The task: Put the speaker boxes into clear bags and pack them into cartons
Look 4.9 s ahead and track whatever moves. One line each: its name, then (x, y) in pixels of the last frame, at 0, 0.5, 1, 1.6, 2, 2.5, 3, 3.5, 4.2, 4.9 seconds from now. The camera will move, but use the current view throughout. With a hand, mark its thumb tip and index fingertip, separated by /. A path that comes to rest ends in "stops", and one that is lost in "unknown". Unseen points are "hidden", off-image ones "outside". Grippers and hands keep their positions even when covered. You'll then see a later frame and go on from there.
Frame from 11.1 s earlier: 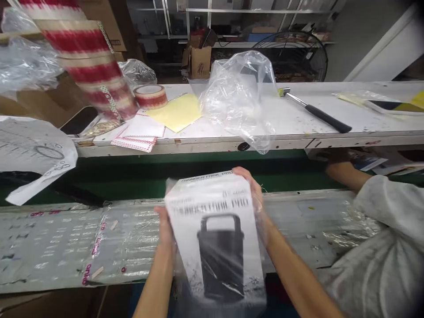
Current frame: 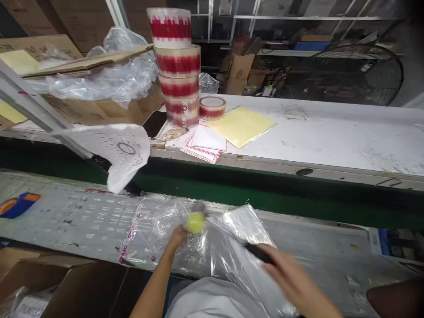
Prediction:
yellow-headed mallet with black handle: (235, 240) (191, 230) (197, 229) (197, 229) (197, 229) hidden hidden hidden hidden hidden
stack of clear plastic bags: (248, 252) (248, 252) (248, 251) (238, 246) (234, 258) (230, 269) (229, 283) (248, 280) (314, 144) (295, 128)
crumpled clear plastic wrapper: (169, 230) (176, 230) (184, 222) (184, 222) (184, 222) hidden hidden hidden hidden hidden
left hand: (194, 232)/(190, 230) (175, 239)/(169, 239) (227, 212)/(220, 205) (232, 216)/(233, 207) (228, 208)/(227, 210) (233, 256)/(233, 249) (230, 272)/(232, 260) (237, 280)/(245, 276) (345, 95)/(329, 99) (316, 166)/(324, 138)
right hand: (268, 264)/(256, 247) (210, 236)/(210, 229) (275, 253)/(277, 255) (265, 266)/(264, 254) (258, 285)/(252, 277) (252, 298)/(248, 275) (275, 305)/(257, 297) (313, 267)/(295, 260) outside/(387, 88) (326, 124)/(313, 117)

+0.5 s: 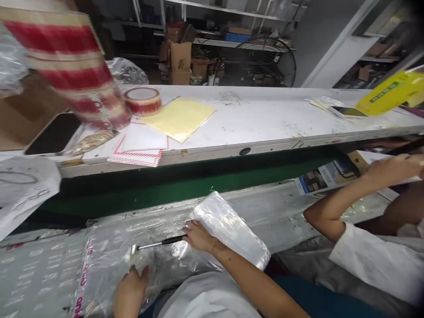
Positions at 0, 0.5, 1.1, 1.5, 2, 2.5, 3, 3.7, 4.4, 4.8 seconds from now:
stack of clear plastic bags: (229, 231) (223, 236) (215, 235) (212, 248) (211, 260) (214, 273) (227, 263) (242, 130) (229, 116) (236, 114)
crumpled clear plastic wrapper: (142, 252) (148, 239) (148, 239) (148, 239) hidden hidden hidden hidden hidden hidden
left hand: (145, 262)/(138, 265) (196, 209)/(189, 204) (202, 210)/(202, 201) (195, 205)/(196, 206) (210, 248)/(209, 241) (210, 265)/(210, 252) (215, 270)/(223, 260) (252, 80)/(244, 86) (249, 148)/(250, 121) (242, 128)/(242, 113)
right hand: (184, 239)/(184, 232) (243, 227)/(246, 227) (238, 242)/(236, 232) (235, 263)/(229, 258) (231, 278)/(225, 259) (251, 272)/(237, 271) (268, 228)/(256, 228) (320, 63)/(281, 74) (251, 109)/(241, 104) (264, 100)/(259, 91)

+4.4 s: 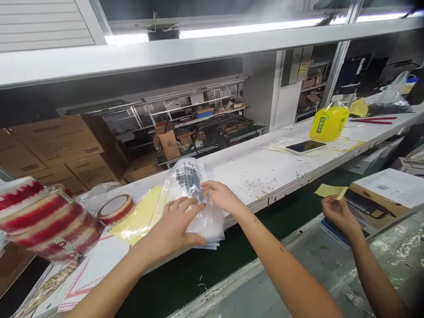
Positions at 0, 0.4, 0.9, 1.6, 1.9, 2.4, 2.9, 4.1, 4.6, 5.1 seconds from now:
stack of clear plastic bags: (192, 201) (190, 206) (171, 215) (152, 209) (151, 213) (159, 215) (166, 215) (171, 202) (164, 214) (168, 214)
left hand: (208, 244)/(207, 207) (189, 231)/(191, 208) (143, 227)/(148, 199) (125, 232)/(130, 213) (124, 242)/(132, 218) (124, 234)/(132, 211) (122, 227)/(127, 201) (125, 215)/(136, 204) (133, 240)/(138, 201) (122, 227)/(140, 199)
right hand: (208, 190)/(200, 186) (204, 194)/(202, 181) (148, 195)/(151, 186) (133, 243)/(141, 209) (143, 231)/(134, 214) (146, 213)/(144, 215) (138, 203)/(140, 207) (163, 213)/(156, 205) unknown

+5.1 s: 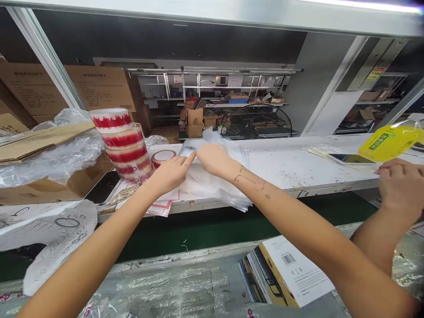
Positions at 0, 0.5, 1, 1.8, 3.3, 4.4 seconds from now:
left hand: (179, 168)/(194, 152) (184, 159)/(187, 162) (185, 163)/(189, 162) (175, 163)/(185, 152) (184, 169)/(188, 158) (180, 166)/(187, 151)
right hand: (205, 157)/(199, 160) (189, 182)/(196, 156) (201, 166)/(194, 159) (200, 158)/(193, 155) (198, 162)/(194, 164) (202, 143)/(194, 146)

